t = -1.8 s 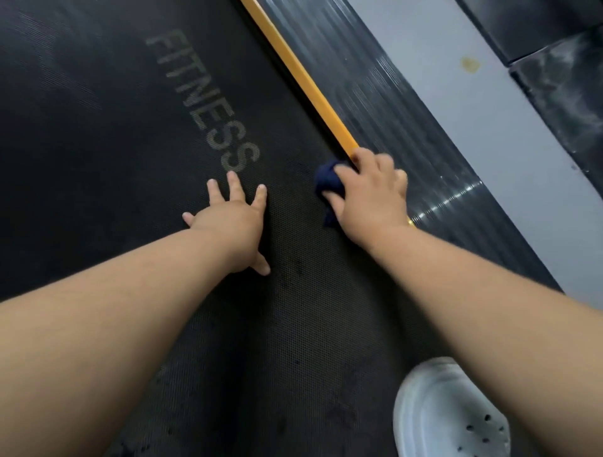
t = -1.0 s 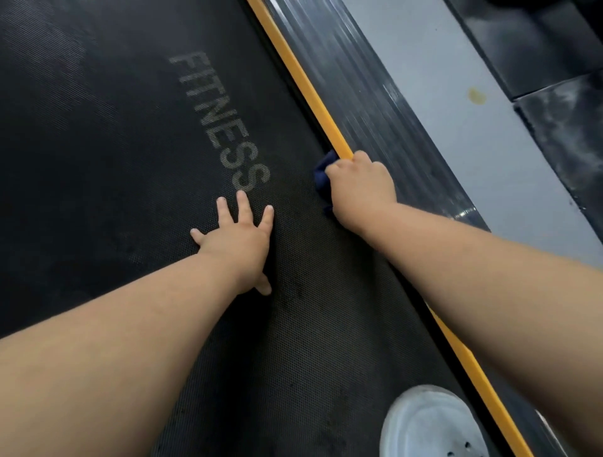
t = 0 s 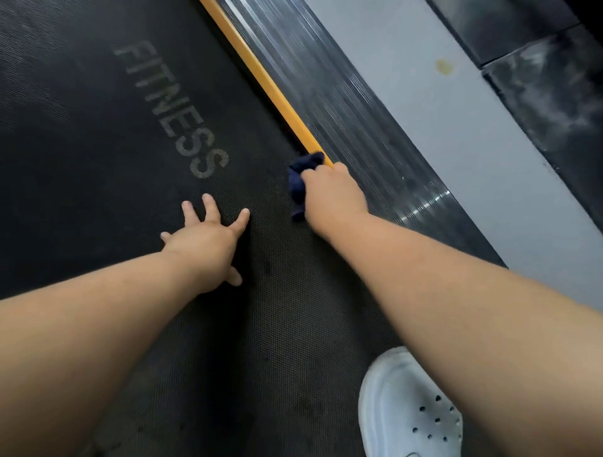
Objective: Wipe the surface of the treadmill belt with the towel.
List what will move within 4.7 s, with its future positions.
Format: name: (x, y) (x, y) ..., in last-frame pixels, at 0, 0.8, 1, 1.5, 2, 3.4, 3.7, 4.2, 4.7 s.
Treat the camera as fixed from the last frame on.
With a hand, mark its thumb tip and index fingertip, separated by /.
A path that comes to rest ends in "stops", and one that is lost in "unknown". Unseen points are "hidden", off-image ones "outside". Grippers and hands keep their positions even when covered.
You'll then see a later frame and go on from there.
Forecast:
dark blue towel: (301, 181) (319, 201) (336, 217) (344, 214) (346, 222) (315, 209) (314, 207) (329, 193) (362, 245)
left hand: (239, 278)/(245, 204) (311, 191)/(307, 182) (325, 240)/(322, 218) (335, 248)/(344, 234) (327, 243)/(338, 238) (299, 238)/(324, 210) (301, 232)/(325, 207) (330, 218)/(330, 204) (358, 270)/(364, 255)
right hand: (309, 193)/(307, 183) (380, 204)/(367, 193) (375, 213)/(372, 198) (378, 217)/(372, 195) (383, 218)/(373, 193) (386, 233)/(380, 205) (383, 233)/(379, 204) (384, 231)/(382, 201) (386, 232)/(383, 200)

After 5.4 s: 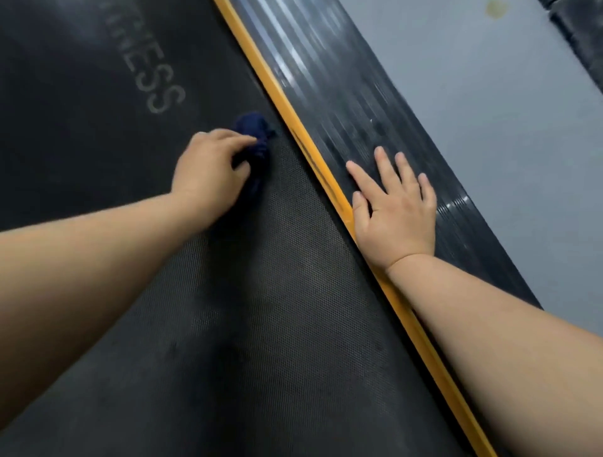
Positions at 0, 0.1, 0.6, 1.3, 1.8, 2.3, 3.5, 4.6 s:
dark blue towel: (252, 146) (292, 179) (321, 228) (318, 235) (314, 239) (297, 219) (249, 235) (217, 286)
left hand: (244, 157)/(256, 136) (282, 214)/(294, 195) (318, 268)/(326, 250) (314, 261)/(322, 235) (308, 261)/(314, 236) (301, 245)/(286, 220) (180, 279)/(175, 252) (156, 330)/(143, 300)
right hand: (359, 193)/(353, 161) (359, 194)/(354, 161) (360, 196)/(355, 162) (358, 195)/(352, 161) (352, 195)/(347, 162) (336, 210)/(329, 185) (241, 247)/(240, 219) (220, 295)/(208, 271)

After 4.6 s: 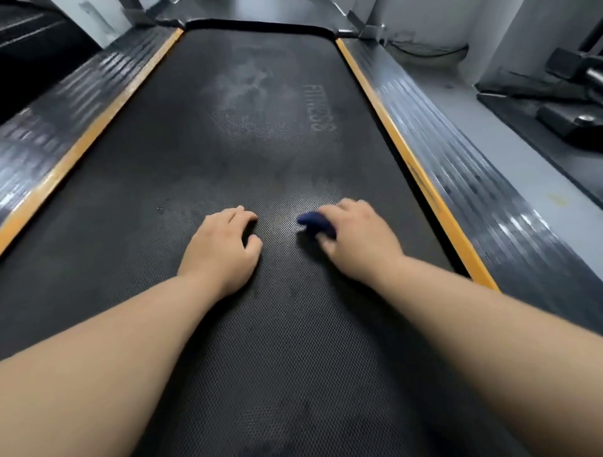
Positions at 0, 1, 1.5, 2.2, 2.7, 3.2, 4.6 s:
dark blue towel: (318, 223) (336, 194) (328, 189) (266, 200) (254, 190) (246, 185) (243, 173)
left hand: (254, 232)/(254, 211) (242, 227)/(257, 206) (231, 231)/(251, 213) (189, 217)/(199, 203) (187, 217)/(198, 201) (186, 217)/(196, 207) (119, 230)/(115, 215)
right hand: (319, 227)/(316, 209) (343, 198)/(331, 186) (334, 194)/(333, 181) (271, 201)/(265, 188) (264, 192)/(254, 181) (252, 189)/(249, 177) (249, 179)/(253, 167)

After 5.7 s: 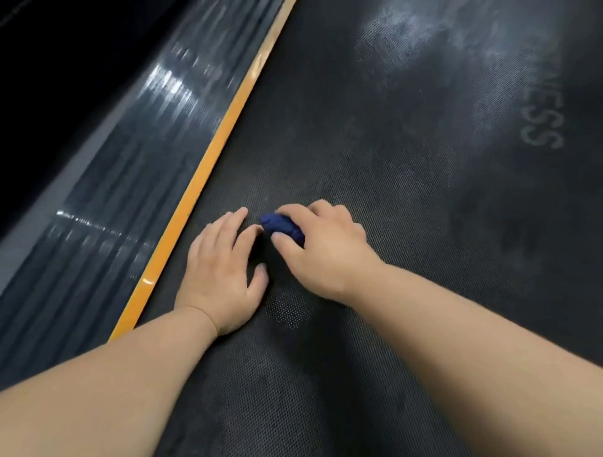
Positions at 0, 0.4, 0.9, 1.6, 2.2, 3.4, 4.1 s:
dark blue towel: (283, 228) (312, 239) (334, 166) (337, 159) (317, 204) (265, 122) (233, 172)
left hand: (262, 266)/(255, 232) (298, 263)/(278, 205) (322, 161)/(334, 133) (334, 168)/(335, 157) (306, 227)/(313, 223) (255, 133)/(267, 115) (219, 196)/(224, 185)
right hand: (281, 231)/(280, 205) (380, 233)/(390, 194) stops

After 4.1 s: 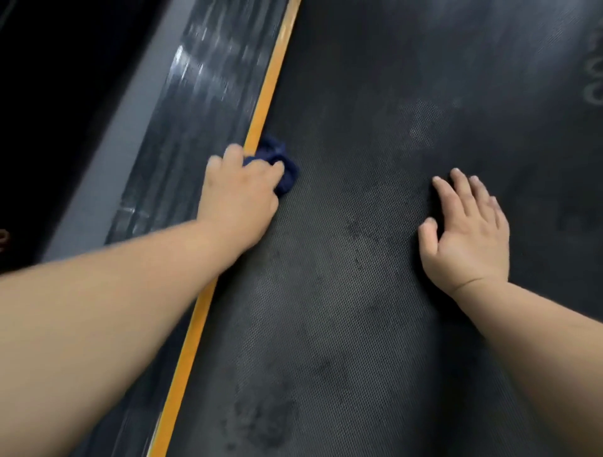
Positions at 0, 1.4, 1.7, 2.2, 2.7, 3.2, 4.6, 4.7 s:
dark blue towel: (273, 166) (331, 150) (347, 225) (314, 247) (265, 252) (236, 267) (346, 231) (336, 246)
left hand: (261, 192)/(264, 179) (316, 169)/(325, 139) (324, 245)/(338, 219) (308, 271)/(318, 229) (210, 266)/(209, 224) (202, 273)/(212, 245) (289, 302)/(289, 262) (297, 311)/(284, 265)
right hand: (430, 219)/(439, 179) (429, 218)/(439, 178) (429, 219)/(438, 177) (430, 216)/(437, 178) (258, 250)/(260, 234) (235, 269)/(230, 248) (353, 236)/(351, 208) (344, 248)/(346, 223)

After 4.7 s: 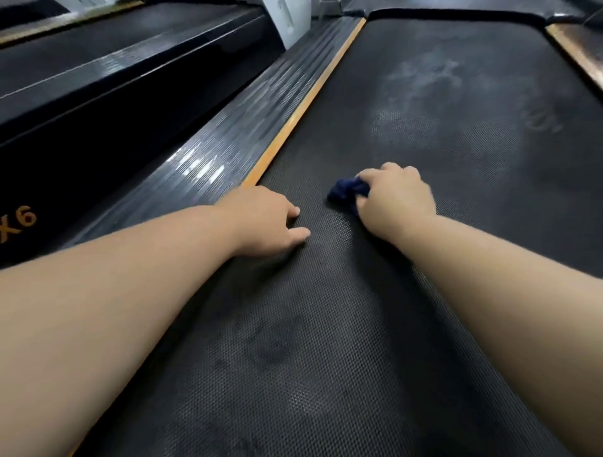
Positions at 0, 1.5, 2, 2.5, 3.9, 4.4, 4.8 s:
dark blue towel: (350, 192) (406, 242) (357, 202) (390, 192) (536, 268) (504, 260) (575, 303)
left hand: (315, 227)/(303, 203) (380, 245)/(406, 237) (371, 208)/(358, 201) (393, 192)/(392, 182) (528, 267)/(532, 261) (532, 274)/(512, 260) (583, 324)/(575, 319)
right hand: (357, 189)/(358, 177) (522, 260)/(506, 228) (519, 261)/(505, 230) (521, 261)/(505, 230) outside/(595, 250) outside outside

